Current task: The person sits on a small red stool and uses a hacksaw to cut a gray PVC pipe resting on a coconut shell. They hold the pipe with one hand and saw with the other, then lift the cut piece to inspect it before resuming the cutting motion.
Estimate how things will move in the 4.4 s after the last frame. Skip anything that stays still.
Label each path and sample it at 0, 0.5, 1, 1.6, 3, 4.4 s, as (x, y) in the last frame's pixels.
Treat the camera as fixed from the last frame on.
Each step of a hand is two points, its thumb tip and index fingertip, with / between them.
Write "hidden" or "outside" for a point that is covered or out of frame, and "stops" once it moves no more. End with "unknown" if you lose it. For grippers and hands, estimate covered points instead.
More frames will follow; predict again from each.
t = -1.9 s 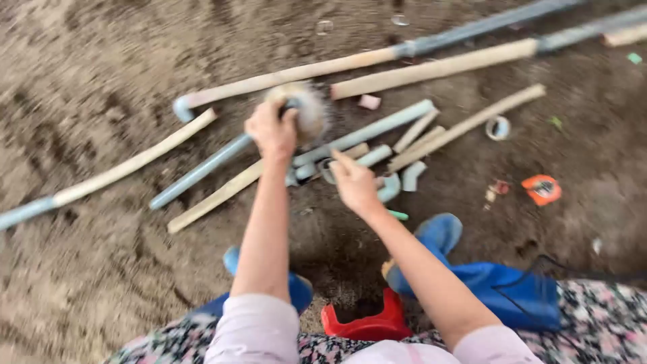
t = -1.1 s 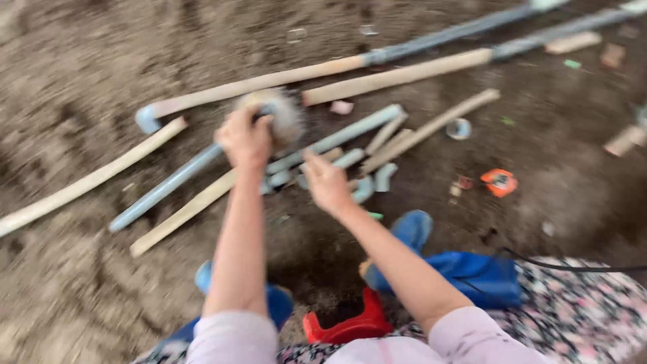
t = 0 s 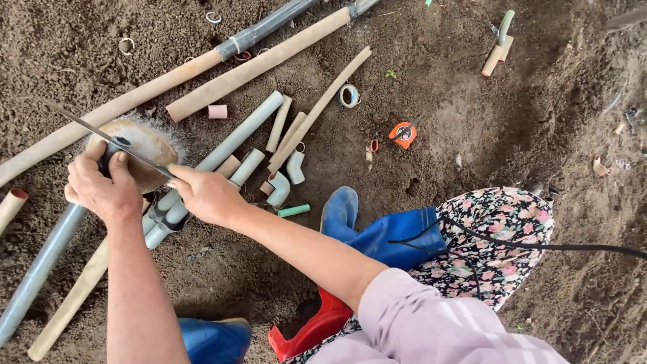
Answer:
thin hacksaw blade: (116, 143) (131, 153) (163, 178) (154, 177) (99, 152) (156, 184)
gray PVC pipe: (59, 239) (56, 239) (48, 242) (38, 244) (33, 255) (35, 257)
left hand: (119, 153)/(103, 148) (119, 152)/(102, 148) (120, 157)/(102, 150) (108, 158)/(98, 161) (106, 164)/(95, 159) (111, 165)/(96, 161)
right hand: (172, 181)/(168, 166) (191, 195)/(183, 179) (206, 213)/(206, 195) (203, 214)/(203, 196) (140, 175)/(135, 159) (217, 228)/(215, 208)

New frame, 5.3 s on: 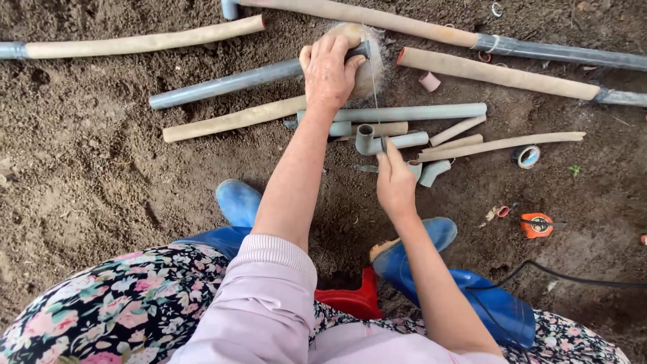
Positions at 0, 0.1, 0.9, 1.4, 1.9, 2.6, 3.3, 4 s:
thin hacksaw blade: (375, 96) (375, 99) (367, 51) (375, 93) (368, 52) (366, 46) (374, 97) (372, 90)
right hand: (382, 157)/(386, 141) (386, 169)/(391, 153) (373, 105)/(378, 88) (384, 151)/(390, 134) (373, 106)/(377, 87) (370, 83)/(371, 68) (382, 163)/(387, 145) (384, 149)/(387, 132)

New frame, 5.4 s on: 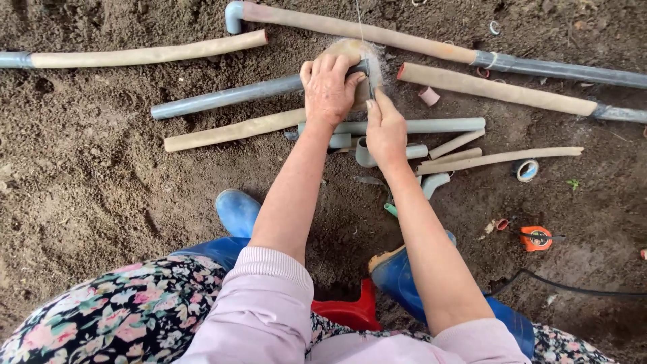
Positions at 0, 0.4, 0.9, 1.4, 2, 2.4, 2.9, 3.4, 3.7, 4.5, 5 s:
thin hacksaw blade: (364, 53) (376, 120) (363, 47) (376, 114) (364, 49) (371, 96) (373, 96) (366, 62) stops
right hand: (372, 102)/(376, 89) (387, 184)/(390, 167) (369, 95)/(375, 80) (387, 178)/(391, 161) (372, 103)/(376, 87) (381, 157)/(385, 139) (382, 149)/(386, 133) (373, 114)/(378, 97) stops

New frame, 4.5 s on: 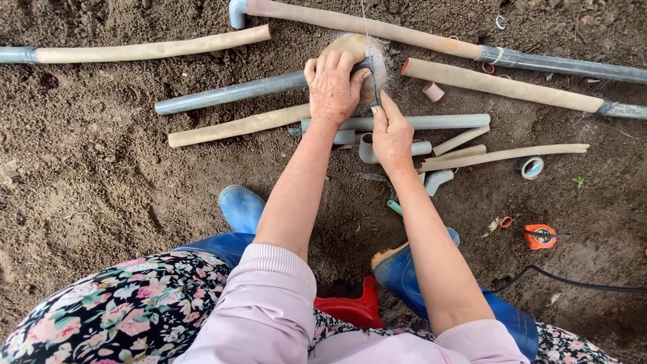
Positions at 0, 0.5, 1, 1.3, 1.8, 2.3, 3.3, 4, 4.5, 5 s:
thin hacksaw blade: (370, 57) (370, 56) (379, 103) (379, 106) (369, 49) (376, 105) (379, 108) (381, 108) (379, 111) (369, 46)
right hand: (377, 108)/(382, 92) (378, 108)/(382, 92) (388, 166)/(392, 150) (389, 171)/(392, 150) (377, 103)/(380, 85) (386, 173)/(389, 155) (390, 175)/(394, 157) (388, 173)/(394, 155) (390, 176)/(392, 158) (376, 98)/(379, 83)

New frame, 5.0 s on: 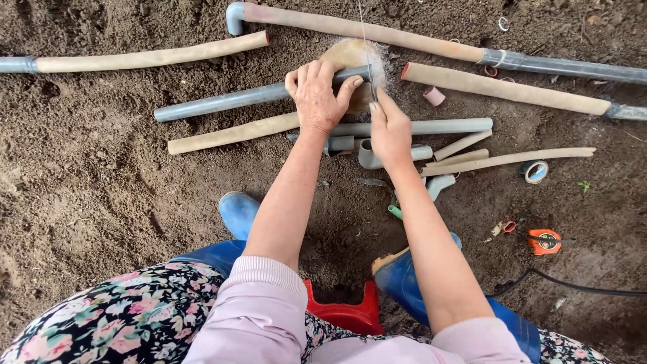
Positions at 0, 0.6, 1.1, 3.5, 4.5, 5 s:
thin hacksaw blade: (367, 53) (375, 113) (367, 55) (385, 125) (378, 102) (372, 51)
right hand: (374, 106)/(378, 89) (386, 179)/(392, 160) (372, 107)/(378, 89) (394, 179)/(396, 159) (386, 170)/(389, 152) (378, 120)/(383, 102)

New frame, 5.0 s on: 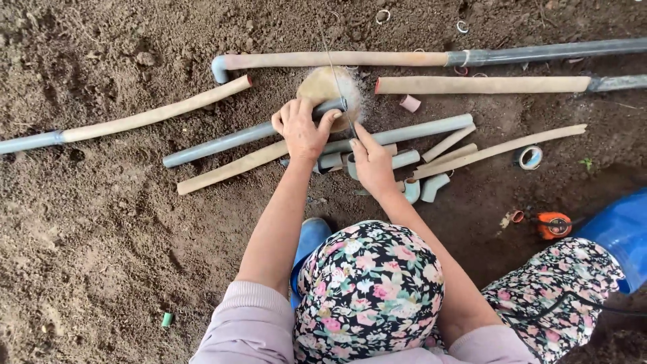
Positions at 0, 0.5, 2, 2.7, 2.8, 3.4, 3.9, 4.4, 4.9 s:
thin hacksaw blade: (336, 81) (355, 143) (336, 99) (348, 99) (341, 76) (362, 148) (340, 81) (359, 150) (341, 77)
right hand: (353, 140)/(357, 122) (377, 208)/(378, 193) (356, 153)/(357, 135) (364, 150)/(365, 133) (357, 133)/(360, 116) (379, 206)/(382, 186) (355, 134)/(359, 116) (375, 212)/(376, 192) (355, 136)/(359, 117)

